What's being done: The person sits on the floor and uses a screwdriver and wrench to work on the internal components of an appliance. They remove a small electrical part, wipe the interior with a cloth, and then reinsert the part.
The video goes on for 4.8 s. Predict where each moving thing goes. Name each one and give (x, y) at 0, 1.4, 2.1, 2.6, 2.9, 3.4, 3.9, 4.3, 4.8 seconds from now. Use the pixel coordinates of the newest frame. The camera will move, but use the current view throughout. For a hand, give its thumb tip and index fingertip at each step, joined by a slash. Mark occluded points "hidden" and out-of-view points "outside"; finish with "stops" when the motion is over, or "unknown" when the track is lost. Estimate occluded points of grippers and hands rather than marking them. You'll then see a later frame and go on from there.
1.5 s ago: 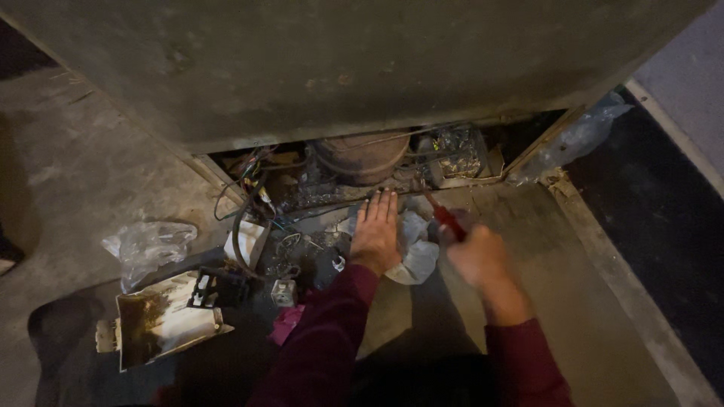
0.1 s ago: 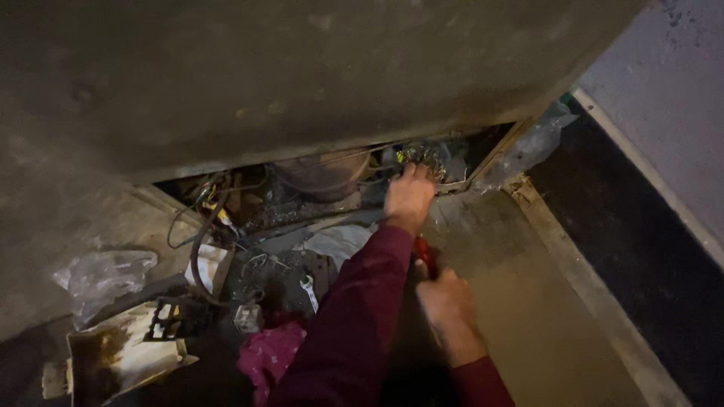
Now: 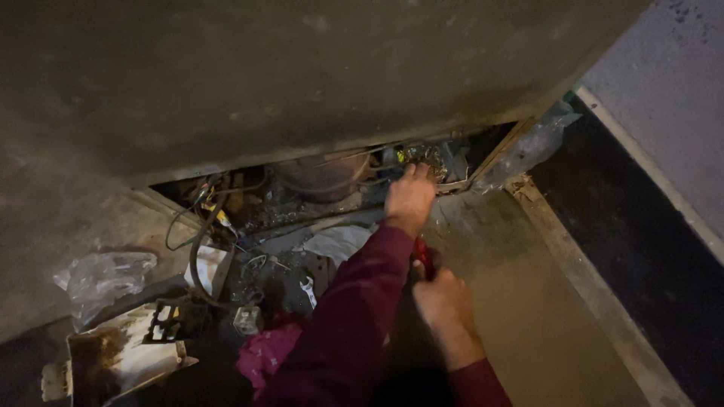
red-handled screwdriver: (421, 249) (418, 242) (463, 270) (469, 199) (468, 192) (430, 172) (450, 201) (430, 195) (408, 177)
left hand: (419, 192)/(424, 179) (402, 215)/(413, 179) (391, 240)/(397, 198) (385, 226)/(385, 179) (389, 248)/(388, 185) (389, 221)/(391, 175) (376, 216)/(391, 179) (396, 245)/(389, 182) (386, 242)/(389, 179)
right hand: (420, 277)/(436, 284) (414, 257)/(434, 285) (468, 293)/(476, 284) (473, 220)/(480, 206) (473, 209)/(480, 195) (433, 186)/(438, 176) (464, 217)/(459, 210) (438, 209)/(442, 199) (406, 191)/(415, 206)

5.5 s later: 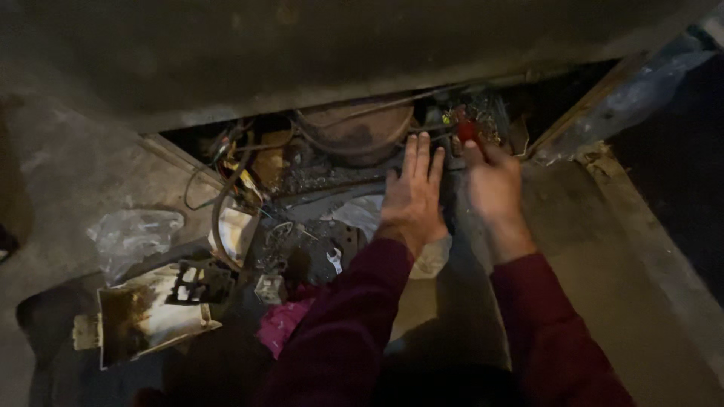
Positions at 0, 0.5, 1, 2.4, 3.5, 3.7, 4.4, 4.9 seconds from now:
red-handled screwdriver: (467, 131) (462, 145) (515, 155) (467, 131) (475, 127) (475, 130) (530, 166) (500, 137)
left hand: (439, 220)/(438, 145) (436, 222)/(433, 150) (434, 220)/(434, 143) (436, 214)/(436, 143) (438, 221)/(438, 148) (440, 212)/(438, 142) (452, 206)/(440, 123) (447, 206)/(441, 125)
right hand: (469, 139)/(465, 148) (474, 167)/(479, 153) (526, 177)/(530, 178) (470, 152)/(476, 144) (475, 140)/(485, 128) (474, 142)/(482, 125) (533, 184)/(538, 203) (500, 155)/(513, 141)

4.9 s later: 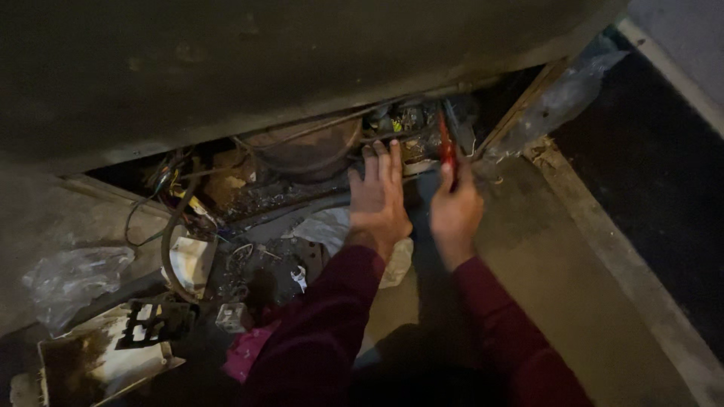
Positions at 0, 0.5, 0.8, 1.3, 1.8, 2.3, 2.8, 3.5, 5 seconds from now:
red-handled screwdriver: (447, 148) (458, 159) (454, 149) (473, 139) (475, 152) (454, 128) (463, 176) (482, 191) (464, 144)
left hand: (403, 217)/(390, 140) (404, 220)/(390, 139) (406, 224)/(390, 141) (402, 214)/(388, 141) (404, 216)/(388, 139) (412, 229)/(392, 141) (405, 215)/(396, 148) (425, 172)/(427, 162) (430, 177)/(431, 166)
right hand: (447, 165)/(459, 151) (457, 178)/(460, 172) (456, 164)/(464, 150) (475, 157)/(483, 144) (480, 171)/(480, 156) (454, 139)/(458, 130) (471, 193)/(477, 195) (490, 209)/(492, 197) (465, 161)/(475, 163)

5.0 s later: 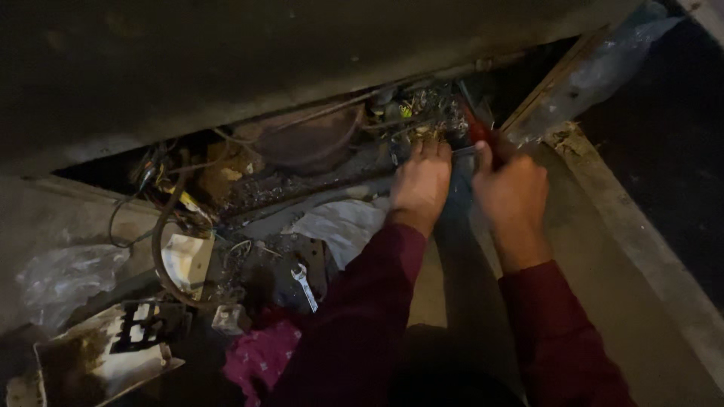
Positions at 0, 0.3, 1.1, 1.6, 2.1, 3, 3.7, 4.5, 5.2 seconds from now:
red-handled screwdriver: (477, 128) (460, 136) (454, 126) (478, 183) (492, 211) hidden hidden (456, 246) (456, 246)
white plastic bag: (343, 228) (343, 228) (343, 228) (343, 228) (343, 228) (343, 228) (343, 228) (324, 268) (395, 226)
left hand: (439, 164)/(440, 152) (437, 161)/(439, 150) (435, 163)/(437, 152) (426, 149)/(430, 131) (428, 190)/(440, 150) (402, 211)/(393, 162) (388, 243)/(385, 187) (249, 346)/(237, 290) (237, 350)/(197, 317)
right hand: (479, 147)/(490, 149) (469, 149)/(477, 141) (455, 144)/(469, 125) (480, 197)/(492, 174) (496, 230)/(506, 226) (422, 163)/(439, 154) (435, 160)/(465, 140) (346, 282)/(336, 257) (258, 362)/(242, 331)

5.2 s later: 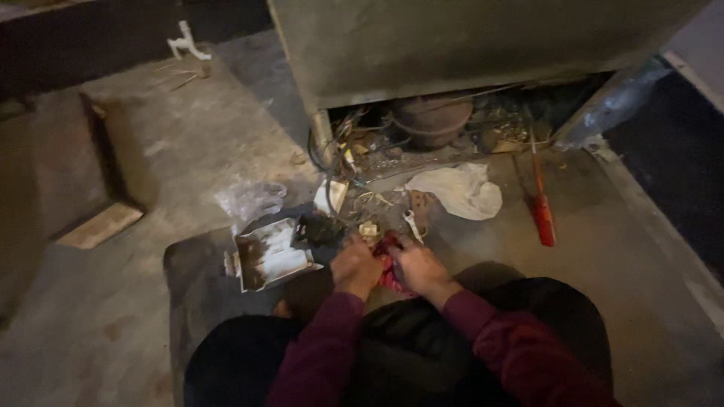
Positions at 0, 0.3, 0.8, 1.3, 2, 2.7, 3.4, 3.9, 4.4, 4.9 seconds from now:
pink patterned cloth: (389, 262) (405, 233) (472, 192) (527, 179) (565, 112) (509, 141) (509, 150) hidden hidden hidden
left hand: (385, 256)/(355, 233) (393, 244)/(381, 212) (429, 240)/(433, 213) (506, 147)/(520, 114) (501, 131)/(505, 118) stops
right hand: (397, 267)/(387, 245) (417, 237)/(409, 214) (487, 200)/(498, 182) (543, 183)/(553, 167) (573, 118)/(579, 103) (521, 140)/(526, 139) (523, 143)/(528, 142) (515, 144)/(523, 138) (516, 150)/(522, 144) (522, 143)/(528, 140)

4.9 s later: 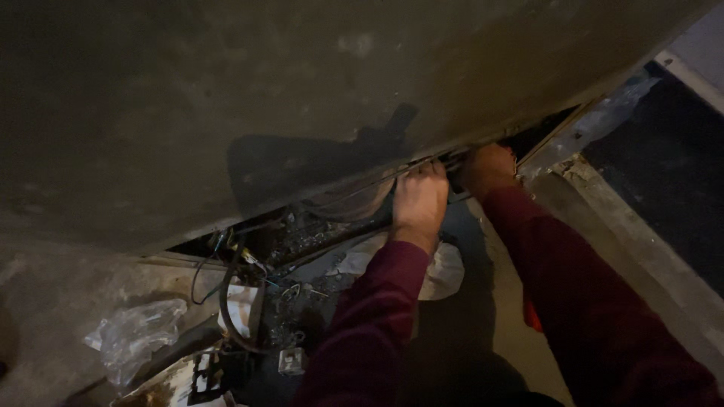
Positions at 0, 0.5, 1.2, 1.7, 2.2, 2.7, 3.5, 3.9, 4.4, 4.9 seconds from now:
pink patterned cloth: hidden hidden (398, 204) (393, 268) (426, 254) (407, 249) (412, 261) (414, 246) (438, 245) (464, 190)
left hand: (435, 179)/(430, 162) (436, 178)/(433, 162) (396, 248)/(377, 201) (293, 358)/(284, 325) (315, 368)/(304, 307) (318, 353)/(310, 302) (330, 359)/(332, 313) (333, 355)/(336, 312) (332, 361)/(341, 316) (370, 333)/(391, 282)
right hand: (467, 171)/(475, 164) (461, 176)/(475, 161) (402, 222)/(429, 219) (406, 252)/(406, 243) (435, 254)/(439, 246) (416, 260)/(430, 258) (446, 268)/(451, 245) (416, 283)/(425, 254) (451, 260)/(501, 246) (472, 192)/(485, 163)

